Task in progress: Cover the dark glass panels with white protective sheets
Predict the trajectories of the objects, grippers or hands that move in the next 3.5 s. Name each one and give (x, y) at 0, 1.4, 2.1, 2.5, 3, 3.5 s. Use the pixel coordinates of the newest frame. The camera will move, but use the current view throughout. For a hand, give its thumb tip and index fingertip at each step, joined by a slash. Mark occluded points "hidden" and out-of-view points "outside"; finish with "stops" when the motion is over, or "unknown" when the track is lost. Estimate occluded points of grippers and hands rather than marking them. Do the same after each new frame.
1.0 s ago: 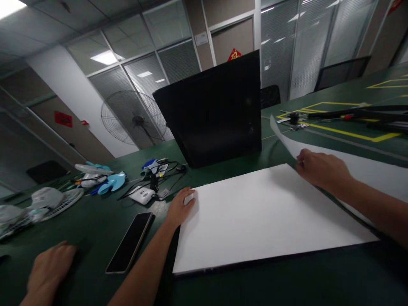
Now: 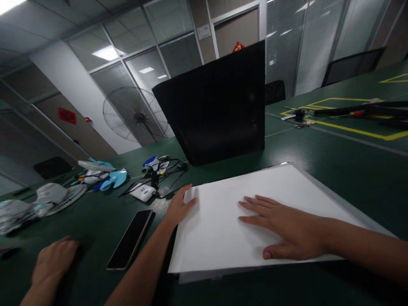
dark glass panel: hidden (261, 236) (270, 215) (321, 233) outside (392, 174)
translucent white sheet: (255, 212) (251, 199) (277, 181) (303, 220) outside outside
left hand: (194, 198)/(192, 186) (183, 190)/(190, 188) (220, 255)/(219, 204) (245, 305)/(256, 273) (376, 251)/(351, 237) (352, 150)/(346, 153)
right hand: (272, 260)/(241, 218) (293, 239)/(266, 232) (316, 219)/(287, 209) outside/(355, 285) unknown

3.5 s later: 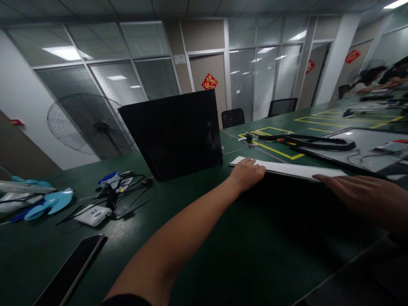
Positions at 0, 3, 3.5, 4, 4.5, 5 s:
dark glass panel: (287, 184) (199, 208) (146, 243) stops
translucent white sheet: (287, 169) (231, 163) (217, 177) (202, 190) (188, 204) (182, 206)
left hand: (258, 170)/(257, 172) (168, 239)/(171, 219) (152, 221)/(160, 205) (141, 210)/(150, 204) (132, 208)/(142, 201) (141, 223)/(147, 206)

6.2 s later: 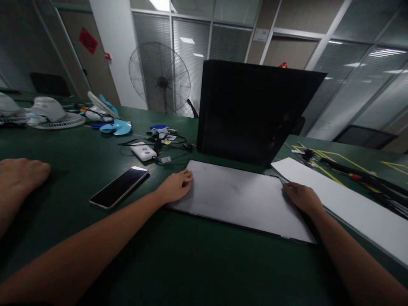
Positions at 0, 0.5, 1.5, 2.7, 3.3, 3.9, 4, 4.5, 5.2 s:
opaque white sheet: (341, 200) (341, 200) (341, 200) (341, 200) (349, 206) (310, 157) (302, 170) (232, 186) (233, 190)
left hand: (189, 185)/(196, 181) (189, 185)/(196, 177) (190, 185)/(196, 178) (189, 181)/(194, 179) (188, 184)/(194, 179) (189, 184)/(194, 179) (189, 184)/(194, 179) (187, 170)/(191, 172) (189, 184)/(192, 175)
right hand: (284, 187)/(286, 187) (283, 187)/(288, 188) (283, 187)/(288, 188) (292, 187)/(294, 183) (308, 190)/(311, 193) (316, 178)/(313, 179) (288, 181)/(288, 182) (227, 214)/(229, 212) (223, 222)/(227, 218)

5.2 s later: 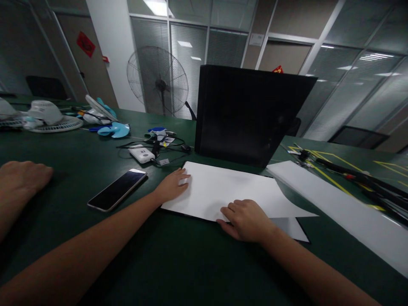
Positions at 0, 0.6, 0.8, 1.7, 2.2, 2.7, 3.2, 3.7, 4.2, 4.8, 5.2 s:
translucent white sheet: (335, 204) (335, 204) (335, 204) (267, 190) (237, 184) (227, 194) (231, 197) stops
glossy translucent sheet: hidden hidden hidden (329, 203) (329, 203) (329, 203) (329, 203) (340, 208) (339, 210) (337, 205) (309, 157)
left hand: (187, 185)/(191, 177) (187, 185)/(191, 177) (187, 186)/(191, 178) (188, 186)/(192, 178) (187, 175)/(190, 173) (183, 184)/(187, 172) (181, 182)/(189, 176) (187, 184)/(189, 177) stops
right hand: (220, 223)/(225, 218) (287, 178)/(288, 181) (300, 186)/(306, 184) unknown

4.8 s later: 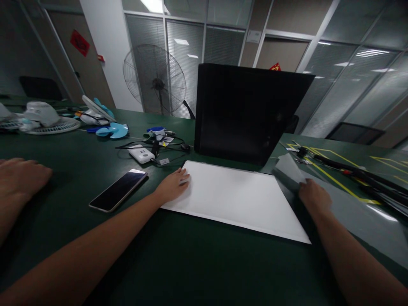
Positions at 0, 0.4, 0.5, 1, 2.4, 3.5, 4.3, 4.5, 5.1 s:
glossy translucent sheet: (335, 200) (308, 154) (298, 136) (235, 183) (230, 191) (234, 188) (237, 181) (235, 179) (244, 178)
left hand: (187, 183)/(190, 177) (187, 184)/(191, 178) (187, 184)/(191, 178) (189, 175)/(190, 173) (184, 181)/(189, 175) (182, 178)/(187, 173) (180, 175)/(187, 173) (177, 179)/(188, 173) (181, 183)/(191, 173)

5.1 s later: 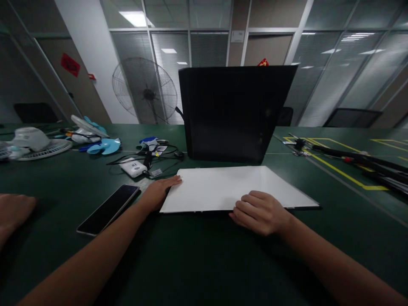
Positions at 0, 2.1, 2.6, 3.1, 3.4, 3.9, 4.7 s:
dark glass panel: hidden hidden hidden (266, 230) (229, 213) (213, 206) (213, 206)
glossy translucent sheet: (228, 187) hidden (343, 196) (343, 196) (343, 196) (316, 178) (281, 200)
left hand: (173, 194)/(183, 182) (174, 184)/(178, 182) (171, 186)/(176, 183) (175, 180)/(178, 181) (173, 177)/(177, 179) (176, 188)/(180, 181) (180, 184)/(180, 179)

